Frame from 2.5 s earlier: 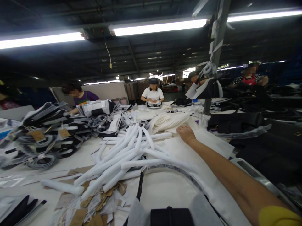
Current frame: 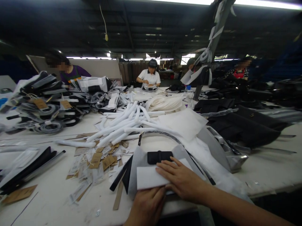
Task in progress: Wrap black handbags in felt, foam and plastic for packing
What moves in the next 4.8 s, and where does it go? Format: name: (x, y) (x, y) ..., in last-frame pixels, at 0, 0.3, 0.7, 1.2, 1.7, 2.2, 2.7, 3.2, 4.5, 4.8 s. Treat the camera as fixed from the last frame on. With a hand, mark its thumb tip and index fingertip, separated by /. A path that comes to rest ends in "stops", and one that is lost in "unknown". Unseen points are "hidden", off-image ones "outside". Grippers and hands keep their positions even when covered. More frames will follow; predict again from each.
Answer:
white rectangular foam pad: (160, 175) (162, 175) (163, 174) (168, 172) (166, 170) (165, 169) (164, 169) (166, 168) (162, 171) (162, 171)
white foam tube: hidden hidden hidden (144, 129) (187, 178) (187, 191) (184, 188) (179, 189) hidden hidden
left hand: (164, 196)/(170, 188) (160, 199)/(167, 192) (171, 195)/(171, 171) (171, 192)/(172, 173) unknown
right hand: (165, 189)/(155, 171) (165, 187)/(156, 170) (168, 170)/(161, 165) (154, 126)/(155, 123) (200, 174)/(184, 168) (172, 198)/(162, 191) (177, 206)/(166, 199) (206, 195)/(197, 186) (206, 202)/(199, 195) (203, 206)/(199, 210)

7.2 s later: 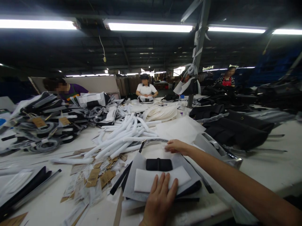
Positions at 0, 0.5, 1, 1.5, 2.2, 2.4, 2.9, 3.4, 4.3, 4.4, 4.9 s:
translucent plastic strip: (170, 149) (179, 152) (182, 187) (188, 202) (186, 212) (187, 213) (186, 225) outside outside (190, 225) (182, 178)
left hand: (174, 193)/(177, 180) (173, 191)/(177, 180) (170, 192)/(172, 179) (171, 191)/(178, 179) (181, 199)/(178, 178) (175, 190)/(178, 179) (176, 190)/(179, 179) (177, 188)/(181, 178) (178, 187)/(182, 177) stops
right hand: (164, 146)/(164, 145) (177, 158)/(172, 141) (188, 210)/(175, 202) outside (185, 188)/(178, 180) (188, 190)/(180, 182) outside outside outside outside (173, 171)/(167, 162)

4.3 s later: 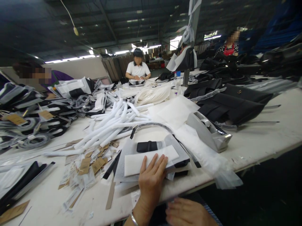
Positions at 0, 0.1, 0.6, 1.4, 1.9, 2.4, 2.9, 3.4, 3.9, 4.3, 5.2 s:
translucent plastic strip: (171, 201) (172, 200) (170, 158) (173, 157) (174, 176) (174, 200) (175, 197) (173, 205) (185, 195) (178, 193) (177, 188)
left hand: (165, 167)/(168, 158) (165, 168)/(168, 158) (165, 169)/(169, 159) (165, 169)/(169, 160) (168, 169)/(170, 159) (171, 171)/(170, 159) (172, 173)/(171, 160) (170, 173)/(171, 161) (169, 170)/(171, 159) (168, 169)/(171, 158) (169, 169)/(174, 159)
right hand: outside/(169, 222) outside/(170, 217) (161, 153)/(156, 145) (178, 171)/(170, 151) (180, 178)/(174, 179) (191, 203)/(181, 200) (185, 175)/(174, 168) (182, 208)/(170, 207) (198, 208)/(185, 200) (190, 217)/(179, 211) unknown

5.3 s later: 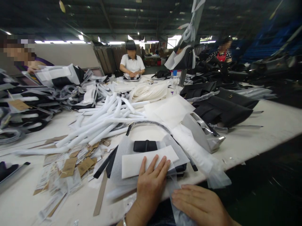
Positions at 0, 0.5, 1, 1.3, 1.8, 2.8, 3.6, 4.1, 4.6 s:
translucent plastic strip: (175, 191) (168, 165) (168, 162) (167, 160) (168, 158) (168, 161) (167, 159) stops
piece of clear tape: hidden hidden hidden hidden hidden hidden (213, 127) (223, 125) (229, 148)
left hand: (166, 171)/(171, 161) (166, 173)/(168, 165) (163, 173)/(166, 167) (165, 175)/(169, 166) (162, 177)/(168, 164) (157, 183)/(168, 165) (162, 179)/(168, 166) stops
right hand: (187, 210)/(173, 204) (170, 155)/(163, 157) (164, 155)/(167, 156) (162, 150)/(166, 152) (161, 144)/(163, 143) (165, 154)/(161, 156) (212, 126)/(212, 130) (234, 123)/(223, 128) (241, 146)/(230, 147)

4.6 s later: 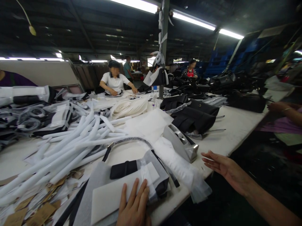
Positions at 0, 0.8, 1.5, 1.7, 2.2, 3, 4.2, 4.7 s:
black handbag in grey felt: (125, 186) (126, 186) (127, 186) (128, 185) (129, 184) (128, 184) (125, 180) (125, 182)
white rectangular foam pad: (126, 194) (128, 193) (129, 192) (130, 190) (132, 189) (130, 189) (127, 182) (129, 182)
piece of clear tape: (201, 156) (190, 168) (143, 172) (142, 167) (141, 163) (141, 163) hidden hidden
left hand: (143, 207)/(149, 189) (148, 207)/(150, 189) (148, 198)/(149, 191) (148, 192)/(150, 191) (148, 190)/(150, 191) (150, 199)/(151, 188) (104, 217)/(121, 187) (101, 225)/(122, 188)
right hand: (209, 153)/(203, 154) (195, 170)/(190, 169) (143, 174)/(145, 168) (144, 173)/(144, 163) (141, 166)/(141, 159) (139, 166)/(138, 162) (158, 193)/(146, 183) outside

